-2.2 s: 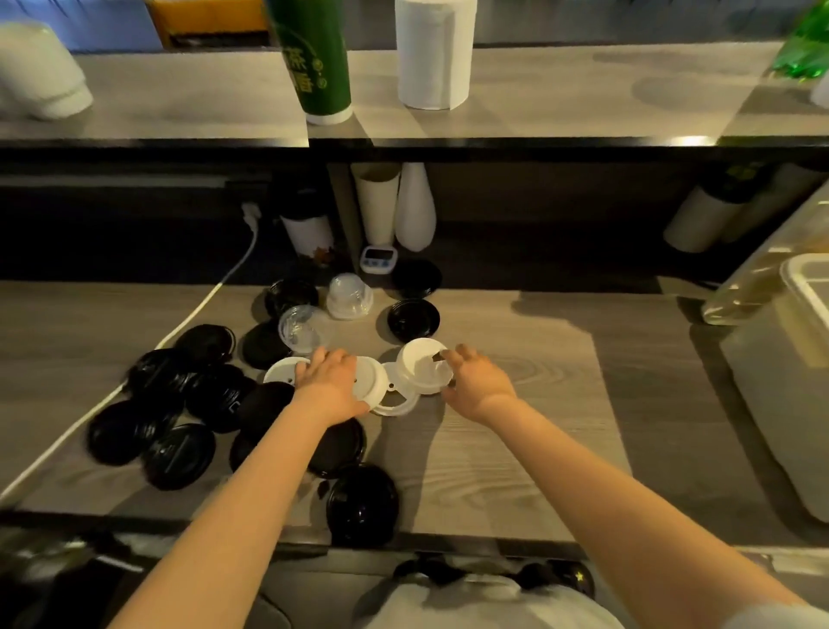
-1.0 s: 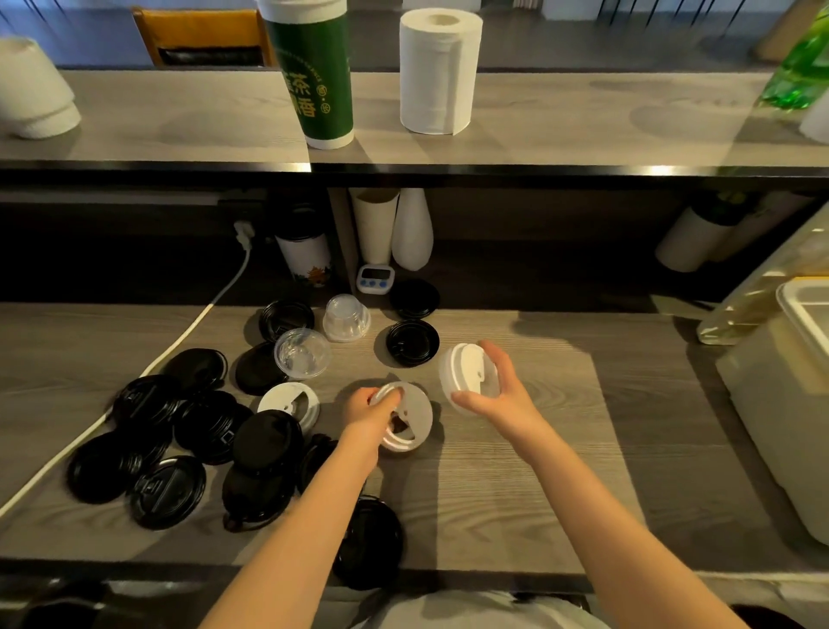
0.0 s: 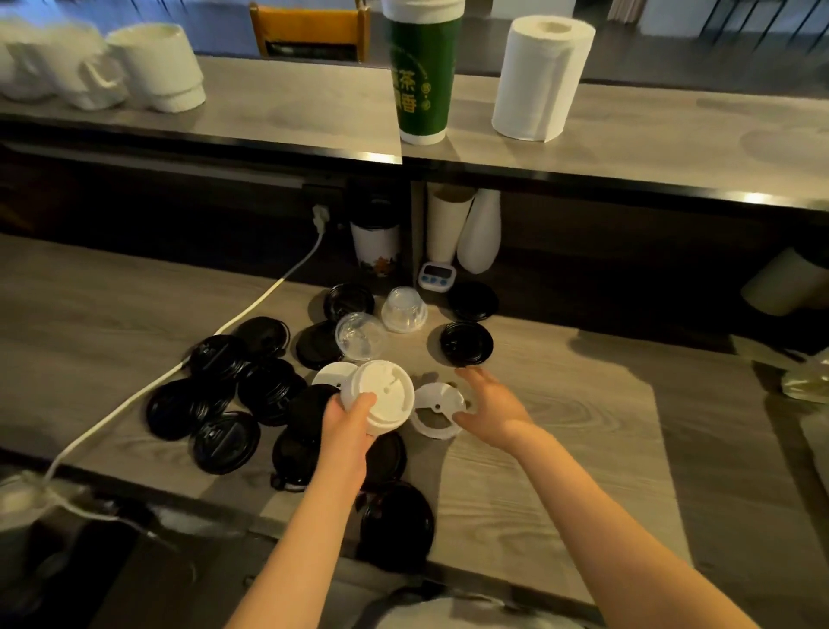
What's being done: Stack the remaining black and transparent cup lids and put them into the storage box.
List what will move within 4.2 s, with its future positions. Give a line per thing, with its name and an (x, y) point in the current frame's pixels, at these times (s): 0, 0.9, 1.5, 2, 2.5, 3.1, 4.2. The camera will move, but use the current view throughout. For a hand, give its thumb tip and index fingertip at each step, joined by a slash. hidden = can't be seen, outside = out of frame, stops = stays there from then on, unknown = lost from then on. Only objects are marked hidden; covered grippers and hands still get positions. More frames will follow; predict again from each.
white cup lid: (438, 410) (440, 392) (427, 402) (443, 377) (446, 362) (503, 356) hidden
white cup lid: (334, 379) (334, 379) (334, 379) (350, 382) (358, 382) (449, 342) (676, 397)
left hand: (372, 396)/(361, 381) (415, 374)/(433, 382) (414, 393)/(424, 374) (350, 361)/(339, 367) (369, 393)/(341, 359) (467, 356)/(438, 301) (685, 404)/(649, 326)
right hand: (450, 414)/(452, 361) (419, 424)/(431, 362) (436, 398)/(435, 373) (451, 377)/(460, 368) (455, 361)/(464, 353) (502, 350)/(519, 346) (719, 391)/(661, 371)

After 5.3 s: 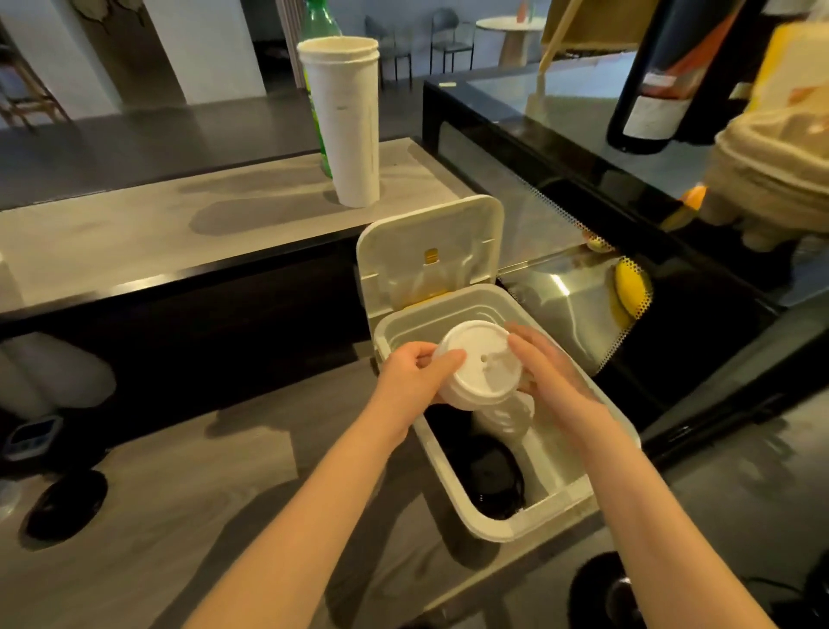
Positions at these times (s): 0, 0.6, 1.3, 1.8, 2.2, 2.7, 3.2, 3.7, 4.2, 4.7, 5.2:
white cup lid: (479, 363) (517, 366) (499, 391) (497, 391) (496, 390) (496, 390) hidden hidden hidden hidden hidden
black cup lid with tethered plug: outside outside outside outside outside outside outside outside outside outside (12, 607)
left hand: (459, 352)/(450, 354) (478, 366)/(452, 344) (453, 429)/(432, 409) (455, 415)/(432, 409) (440, 388)/(428, 352) (204, 458)/(191, 411) outside outside outside outside outside
right hand: (500, 336)/(496, 326) (511, 407)/(498, 323) (500, 423)/(479, 345) (495, 423)/(484, 343) (473, 394)/(475, 337) (242, 439)/(247, 386) outside/(44, 588) outside outside (58, 622)/(49, 623) (21, 598)/(9, 598)

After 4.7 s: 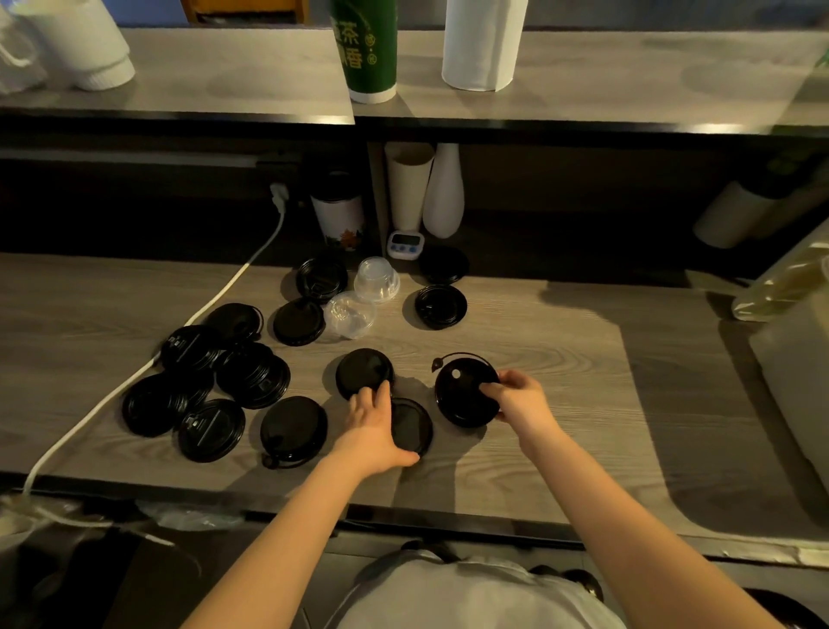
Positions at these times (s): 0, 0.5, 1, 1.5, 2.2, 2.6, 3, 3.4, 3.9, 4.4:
black cup lid with tethered plug: (466, 392) (486, 359) (481, 358) (445, 383) (403, 400) (347, 365) (315, 347) (365, 356) (376, 390) (305, 369)
flat black cup lid: (407, 427) (454, 398) (462, 396) (440, 403) hidden hidden hidden hidden hidden hidden
black cup lid: (364, 374) (364, 374) (364, 374) (364, 374) (364, 374) (364, 374) (366, 349) (390, 314) (382, 352) (372, 362)
left hand: (417, 452)/(385, 378) (473, 413)/(429, 371) (452, 382)/(445, 368) (417, 352)/(446, 361) (391, 391)/(394, 380) (344, 368)/(328, 361) (314, 351)/(301, 343) (360, 347)/(349, 349) (375, 370)/(381, 366) (300, 371)/(290, 361)
right hand: (483, 386)/(486, 384) (489, 357)/(493, 353) (482, 372)/(484, 359) (444, 423)/(437, 389) (413, 387)/(410, 369) (411, 355)/(405, 331) (376, 391)/(365, 341) (384, 364)/(394, 309) (380, 409)/(382, 336) (378, 399)/(374, 341)

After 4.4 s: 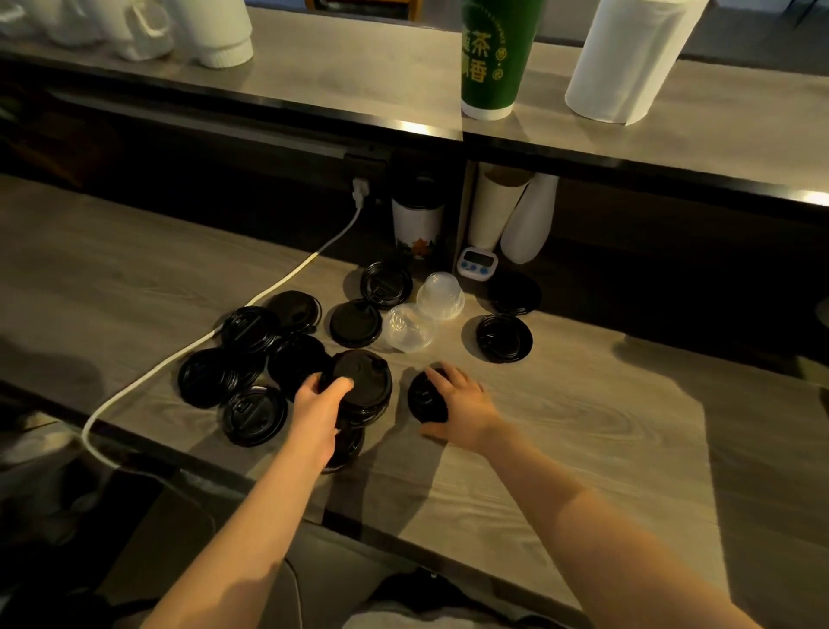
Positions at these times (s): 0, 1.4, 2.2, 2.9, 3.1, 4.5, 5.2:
black cup lid with tethered plug: (358, 383) outside outside outside outside outside outside
black cup lid: (430, 396) outside outside outside outside stops
left hand: (351, 380)/(344, 368) outside outside outside outside outside outside
right hand: (422, 425)/(429, 362) outside outside outside outside outside outside

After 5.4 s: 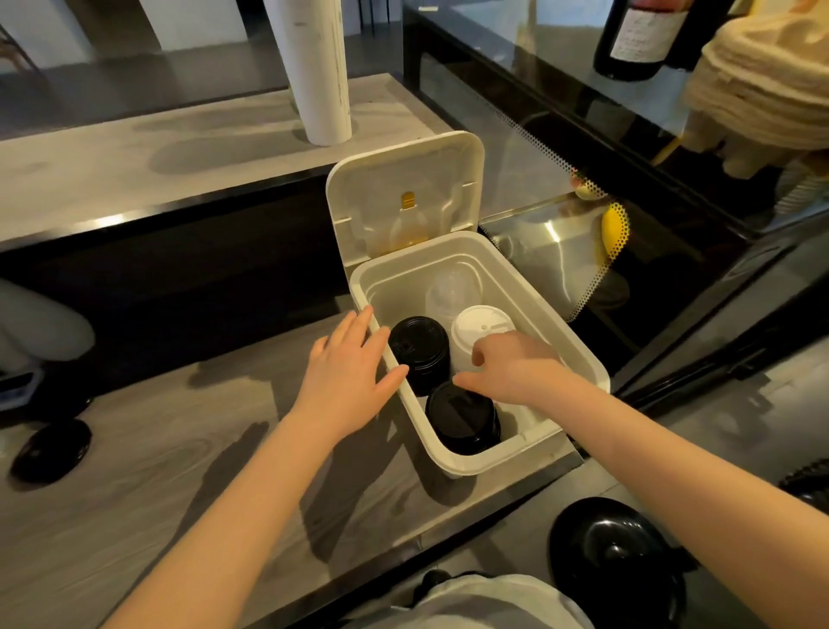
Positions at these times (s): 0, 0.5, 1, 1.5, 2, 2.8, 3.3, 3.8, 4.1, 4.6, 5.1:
flat black cup lid: hidden outside outside outside outside outside outside (64, 425) (194, 367) (353, 344) (347, 338)
ridged black cup lid: (50, 451) (50, 451) (50, 451) (32, 457) (45, 455) outside outside (111, 415) (254, 369) (452, 324) (418, 306)
left hand: (406, 361)/(389, 319) (206, 412)/(191, 382) outside outside outside outside outside (44, 414)/(25, 407) (167, 358)/(154, 349) (331, 331)/(330, 321) (328, 325)/(323, 312)
right hand: (451, 371)/(477, 362) (224, 374)/(238, 338) outside/(22, 437) (8, 488)/(22, 436) (18, 483)/(18, 435) outside outside (108, 414)/(116, 391) (250, 356)/(261, 335) (450, 310)/(453, 293) (402, 299)/(399, 285)

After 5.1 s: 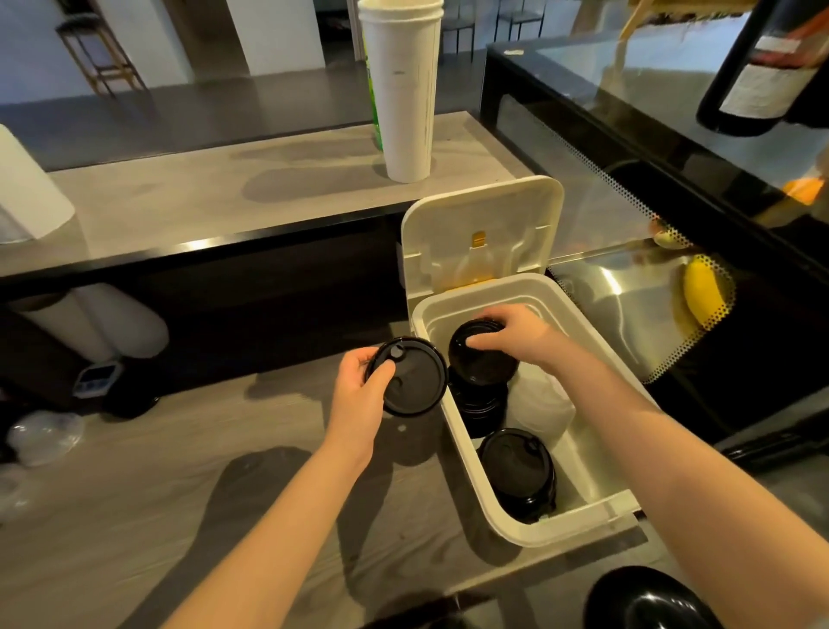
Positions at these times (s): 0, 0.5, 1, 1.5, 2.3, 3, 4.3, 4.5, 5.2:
flat black cup lid: (408, 376) (406, 370) (411, 369) (456, 372) (518, 460) (521, 458) hidden hidden hidden
ridged black cup lid: (483, 351) (474, 373) (473, 387) (488, 393) (488, 393) (488, 393) hidden hidden hidden
left hand: (391, 362)/(388, 348) (388, 357)/(387, 345) (393, 356)/(392, 344) (438, 343)/(437, 335) (472, 399)/(469, 380) (475, 402)/(468, 385) outside outside outside
right hand: (465, 341)/(462, 325) (453, 355)/(450, 343) (466, 400)/(447, 355) (490, 345)/(483, 330) (526, 445)/(545, 436) (519, 441)/(544, 422) (18, 502)/(43, 461) (56, 477)/(81, 435) (102, 438)/(114, 401)

